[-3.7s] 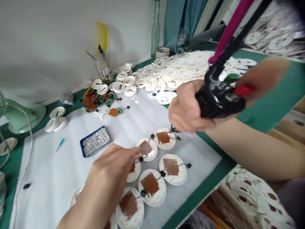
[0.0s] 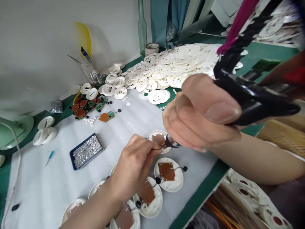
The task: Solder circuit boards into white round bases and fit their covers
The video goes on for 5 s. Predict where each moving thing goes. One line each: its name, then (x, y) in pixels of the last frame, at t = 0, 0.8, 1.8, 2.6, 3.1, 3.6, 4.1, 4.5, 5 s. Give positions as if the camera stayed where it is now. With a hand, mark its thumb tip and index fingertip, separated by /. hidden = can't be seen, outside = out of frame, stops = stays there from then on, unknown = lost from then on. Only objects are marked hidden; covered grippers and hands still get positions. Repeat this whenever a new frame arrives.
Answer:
hanging electric screwdriver: hidden (217, 92) hidden (125, 96) stops
white round cover with holes: hidden hidden (195, 119) (201, 150) (218, 161) (213, 165) (208, 164) (203, 167) (183, 181)
white round base with circuit board: (169, 174) (169, 174) (177, 178) (177, 181) (179, 181) (180, 180) (178, 178) (185, 187) (181, 186)
left hand: (158, 150)/(162, 153) (162, 149)/(157, 131) (185, 193)/(191, 180) (186, 188)/(190, 180) (203, 180)/(190, 168) (186, 195)/(200, 191) (196, 206)/(198, 187) (204, 211)/(187, 178) (189, 202)/(188, 185)

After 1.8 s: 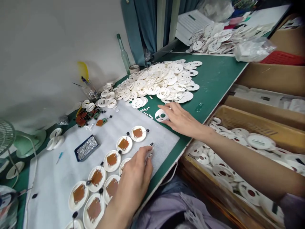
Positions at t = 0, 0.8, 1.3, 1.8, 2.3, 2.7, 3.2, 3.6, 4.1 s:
white round cover with holes: (162, 115) (166, 135) (172, 139) (170, 143) (168, 143) (164, 144) (152, 156) stops
white round base with circuit board: (148, 155) (148, 157) (151, 157) (153, 157) (152, 157) (153, 159) (153, 161) hidden hidden
white round base with circuit board: (124, 167) (124, 167) (124, 167) (124, 167) (124, 167) (124, 167) (124, 167) (132, 168) (132, 170)
left hand: (148, 159)/(152, 151) (150, 158)/(152, 151) (162, 152)/(157, 147) (153, 163)/(161, 160) (160, 171)/(162, 158) (161, 169)/(150, 150) (155, 168)/(155, 158) (139, 175)/(140, 160) (131, 175)/(135, 162)
right hand: (163, 120)/(159, 108) (164, 137)/(161, 128) (172, 138)/(176, 144) (168, 142)/(173, 147) (165, 144)/(170, 148) (161, 144)/(159, 136) (161, 150)/(149, 146) (169, 120)/(166, 115) (173, 115)/(173, 109)

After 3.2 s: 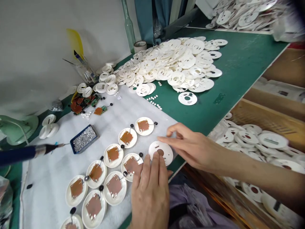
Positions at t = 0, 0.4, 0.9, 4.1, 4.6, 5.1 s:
hanging electric screwdriver: (17, 155) (17, 155) (17, 155) hidden hidden (116, 173)
white round cover with holes: (188, 99) (188, 99) (184, 100) hidden (166, 125) (166, 125)
white round base with circuit board: (132, 167) (138, 166) (135, 171) (118, 174) (120, 176) (123, 179)
left hand: (163, 166)/(164, 155) (145, 173)/(146, 157) (136, 173)/(141, 159) (126, 191)/(137, 176) (127, 190)/(137, 176) (140, 185)/(136, 168)
right hand: (173, 146)/(157, 141) (185, 112)/(179, 105) (187, 105)/(186, 98) unknown

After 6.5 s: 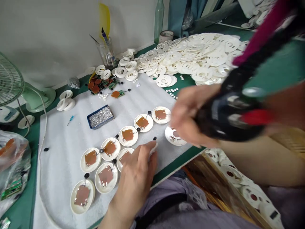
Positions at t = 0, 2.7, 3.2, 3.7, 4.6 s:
hanging electric screwdriver: (224, 116) hidden hidden (197, 120) (193, 108)
white round base with circuit board: (153, 149) (145, 149) (145, 148) (154, 151) (150, 150)
left hand: (152, 155)/(156, 144) (144, 167)/(154, 164) (146, 168)/(152, 160) (147, 168)/(149, 160) (150, 155)/(154, 143)

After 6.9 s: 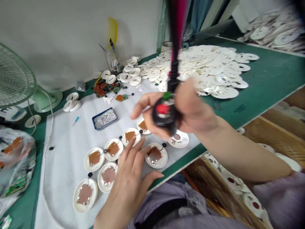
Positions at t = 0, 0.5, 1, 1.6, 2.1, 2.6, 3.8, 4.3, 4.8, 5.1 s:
hanging electric screwdriver: (166, 116) (109, 93) stops
white round cover with holes: hidden (190, 117) (179, 134) (157, 155) (159, 153) (155, 147) (157, 144) stops
white round cover with holes: hidden hidden hidden hidden hidden hidden hidden (220, 95) (184, 126) (177, 143)
white round base with circuit board: (156, 156) (165, 148) (157, 152) (157, 161) (159, 158) hidden hidden hidden hidden hidden
white round base with circuit board: (127, 158) (127, 158) (127, 158) (127, 158) (127, 158) (127, 158) (133, 166) (137, 162) (138, 164) (138, 165)
left hand: (154, 171)/(150, 150) (161, 159)/(158, 148) (157, 165)/(168, 154) (159, 161)/(152, 140) (157, 161)/(155, 154) (157, 162)/(162, 153) (135, 168)/(133, 159) (136, 173)/(139, 162) (146, 161)/(148, 159) (150, 172)/(148, 165)
right hand: (148, 86)/(138, 124) (193, 114)/(193, 110) (183, 135)/(185, 140) (159, 149)/(152, 148) (158, 146)/(152, 146) (172, 153)/(166, 156) (200, 105)/(198, 100) (212, 101)/(224, 92) (196, 129)/(195, 131) (181, 145)/(178, 139)

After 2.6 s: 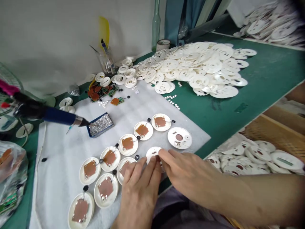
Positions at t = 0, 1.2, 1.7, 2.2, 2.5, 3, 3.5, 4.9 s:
white round cover with holes: hidden hidden (220, 95) (185, 132) (178, 151) (171, 155) (154, 170) (135, 179)
white round base with circuit board: (126, 169) (132, 177) (137, 173) (136, 175) (136, 177) (133, 175) (132, 174) (133, 186)
left hand: (157, 173)/(162, 162) (134, 181)/(131, 170) (135, 187)/(138, 174) (146, 172)/(147, 169) (150, 185)/(148, 176) (135, 190)/(145, 177) (126, 198)/(144, 178) (134, 190)/(124, 169)
right hand: (173, 161)/(167, 164) (200, 107)/(198, 102) (212, 102)/(224, 92) (198, 137)/(196, 137) (182, 156)/(179, 146) (173, 160)/(173, 154) (158, 174)/(163, 169) (133, 174)/(131, 168)

